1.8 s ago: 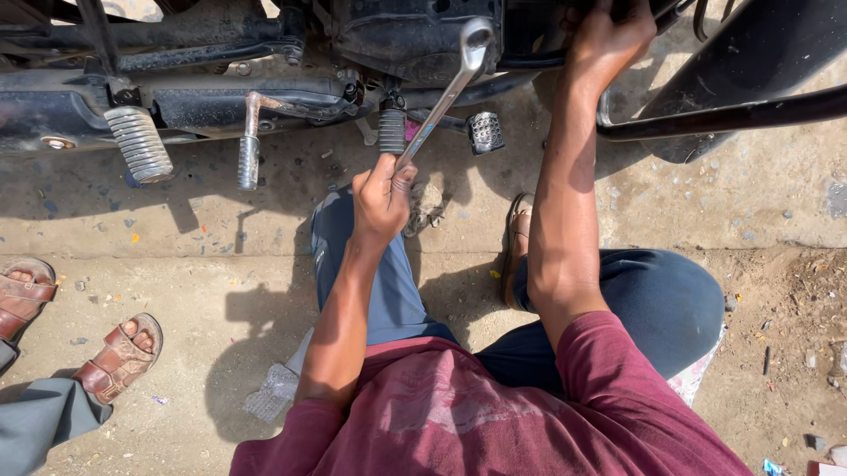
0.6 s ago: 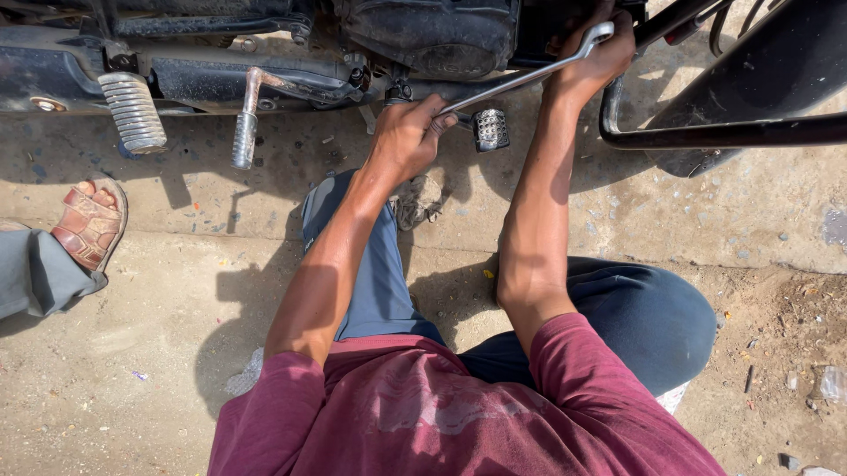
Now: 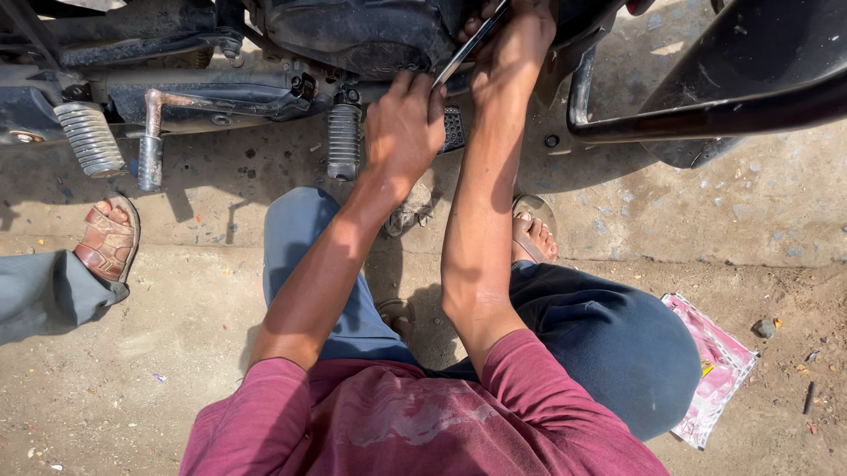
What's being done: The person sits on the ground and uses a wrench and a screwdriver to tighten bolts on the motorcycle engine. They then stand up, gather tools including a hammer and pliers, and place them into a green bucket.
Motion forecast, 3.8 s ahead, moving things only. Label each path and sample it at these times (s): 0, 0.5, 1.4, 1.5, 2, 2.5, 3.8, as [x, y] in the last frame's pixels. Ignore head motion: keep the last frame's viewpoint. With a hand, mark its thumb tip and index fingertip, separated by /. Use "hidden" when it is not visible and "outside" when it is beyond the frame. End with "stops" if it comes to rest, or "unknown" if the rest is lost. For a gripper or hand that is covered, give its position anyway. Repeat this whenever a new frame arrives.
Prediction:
silver ring wrench: [466, 50] [466, 21] [473, 72] [472, 72] [465, 67] [467, 68] [452, 41]
left hand: [438, 91]/[430, 93] [427, 46]/[421, 46] [451, 116]/[442, 110] [449, 116]/[441, 112] [441, 111]/[430, 110] [443, 109]/[434, 113] [402, 88]/[393, 68]

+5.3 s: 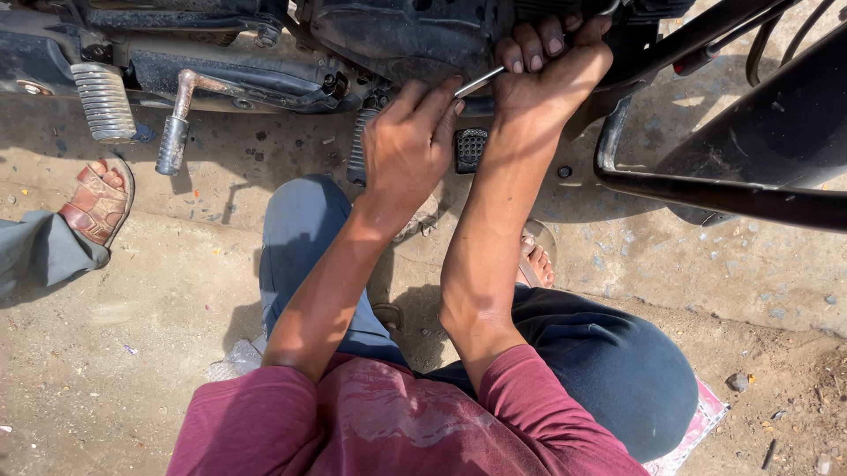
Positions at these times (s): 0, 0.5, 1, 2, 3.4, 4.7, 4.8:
silver ring wrench: [506, 67] [509, 48] [516, 84] [516, 50] [504, 66] [510, 48] [509, 64]
left hand: [458, 104]/[457, 82] [457, 91]/[455, 67] [473, 129]/[472, 109] [463, 85]/[457, 74] [444, 101]/[443, 80] [455, 93]/[454, 76] [451, 101]/[450, 79]
right hand: [608, 11]/[576, 22] outside/[587, 2] [614, 3]/[567, 27] outside/[586, 2] [618, 15]/[577, 22] outside/[581, 10] [613, 9]/[579, 16]

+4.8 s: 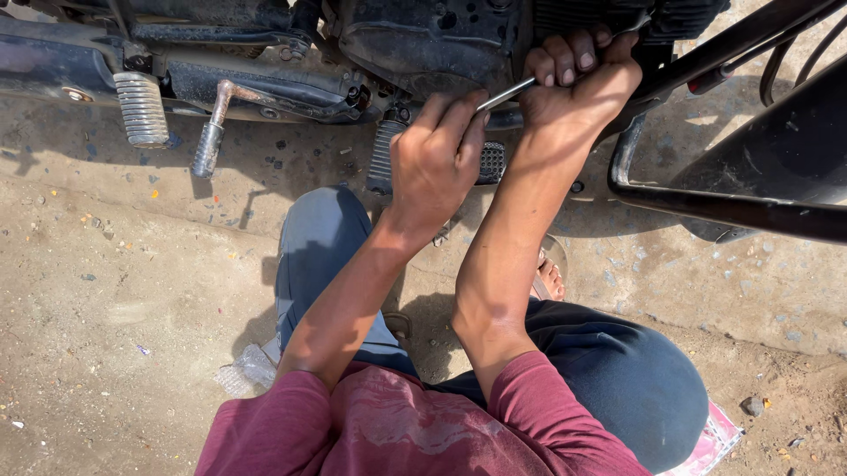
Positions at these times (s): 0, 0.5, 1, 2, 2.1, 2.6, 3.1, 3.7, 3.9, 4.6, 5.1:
silver ring wrench: [533, 81] [532, 66] [536, 97] [540, 66] [539, 81] [528, 99] [560, 61] [520, 98] [521, 100] [522, 96] [522, 87]
left hand: [479, 114]/[479, 93] [478, 110]/[480, 96] [497, 134]/[493, 124] [488, 108]/[486, 99] [492, 122]/[490, 103] [485, 136]/[485, 122] [519, 99]/[510, 86] [484, 131]/[479, 130] [484, 139]/[477, 134] [472, 140]/[471, 120] [472, 128]/[473, 100]
right hand: [635, 30]/[602, 37] [629, 16]/[595, 30] [630, 33]/[583, 54] [631, 5]/[606, 24] [637, 16]/[610, 26] [634, 32]/[591, 49] [637, 17]/[616, 44] [615, 26]/[580, 48] [621, 27]/[579, 51] [625, 32]/[579, 55] [630, 20]/[584, 40]

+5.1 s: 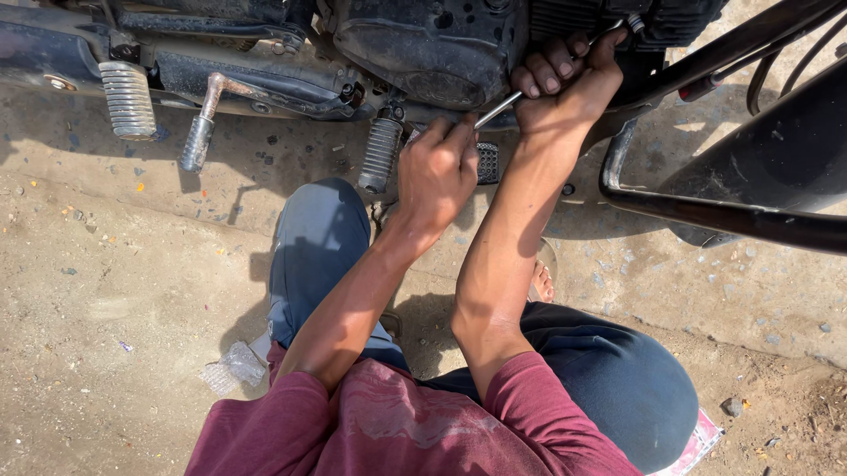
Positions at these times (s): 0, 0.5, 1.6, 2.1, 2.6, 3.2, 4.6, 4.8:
silver ring wrench: [523, 91] [526, 101] [516, 70] [520, 104] [510, 105] [512, 105] [509, 85] [523, 86]
left hand: [472, 131]/[474, 103] [479, 142]/[478, 126] [466, 102]/[463, 94] [484, 131]/[479, 128] [478, 134]/[473, 129] [472, 134]/[467, 126] [470, 107]/[471, 83] [473, 123]/[477, 101]
right hand: [631, 28]/[585, 46] [633, 36]/[583, 59] [623, 15]/[599, 36] [613, 36]/[580, 60] [606, 50]/[576, 70] [617, 42]/[584, 63] [605, 20]/[577, 41] [624, 27]/[594, 43]

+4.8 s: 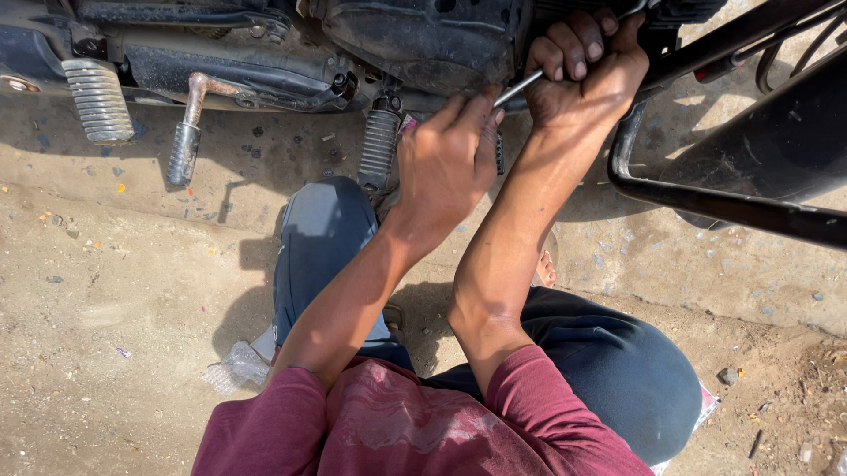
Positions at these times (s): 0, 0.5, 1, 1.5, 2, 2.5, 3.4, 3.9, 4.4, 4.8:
silver ring wrench: [540, 74] [523, 87] [520, 68] [520, 87] [517, 88] [521, 65] [515, 77] [525, 77] [518, 89] [524, 77]
left hand: [491, 117]/[494, 93] [481, 128]/[476, 114] [475, 104]/[478, 94] [475, 123]/[479, 117] [480, 125]/[481, 118] [468, 103]/[476, 86] [484, 102]/[474, 107] [492, 102]/[485, 111] [482, 117]/[476, 121] [489, 108]/[480, 115]
right hand: [644, 6]/[614, 25] [616, 19]/[582, 40] [613, 10]/[606, 37] [606, 16]/[592, 39] [604, 17]/[590, 46] [615, 3]/[607, 26] [608, 8]/[587, 36] [623, 8]/[605, 39] [602, 23]/[577, 43] [628, 14]/[586, 36]

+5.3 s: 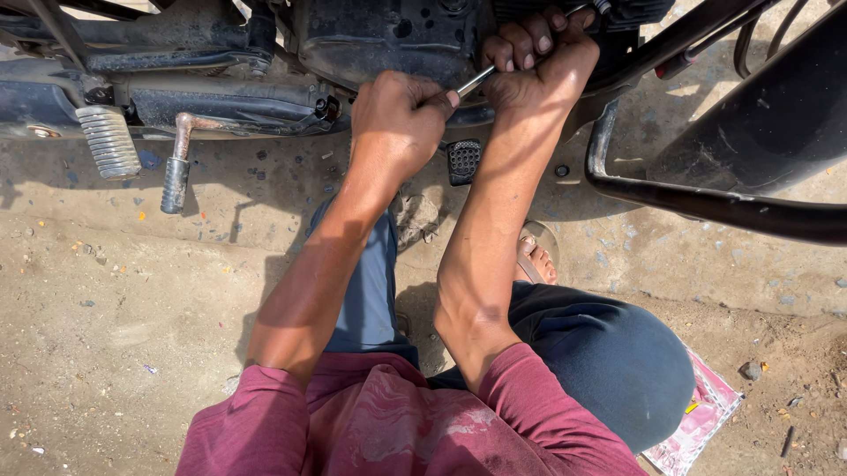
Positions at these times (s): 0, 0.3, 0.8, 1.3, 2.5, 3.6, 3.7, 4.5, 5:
silver ring wrench: [494, 69] [496, 95] [469, 341] [441, 240] hidden [442, 250] stops
red spark plug cap on black cable: [675, 63] [675, 63] [675, 63] [631, 100] [615, 179] [593, 165] [595, 161] [579, 157] [591, 153]
left hand: [453, 94]/[449, 101] [438, 138]/[447, 125] [447, 285]/[445, 273] [426, 264]/[419, 273] [622, 94]/[650, 86] [626, 95]/[632, 108] [634, 95]/[641, 108] [620, 98]/[635, 111] [645, 100]/[652, 112]
right hand: outside/[560, 25] [610, 43]/[566, 57] [561, 238]/[554, 202] [630, 87]/[646, 81] [656, 172]/[614, 154] [611, 223]/[580, 163] [625, 200]/[588, 148] [613, 186]/[569, 162] [605, 163]/[583, 130]

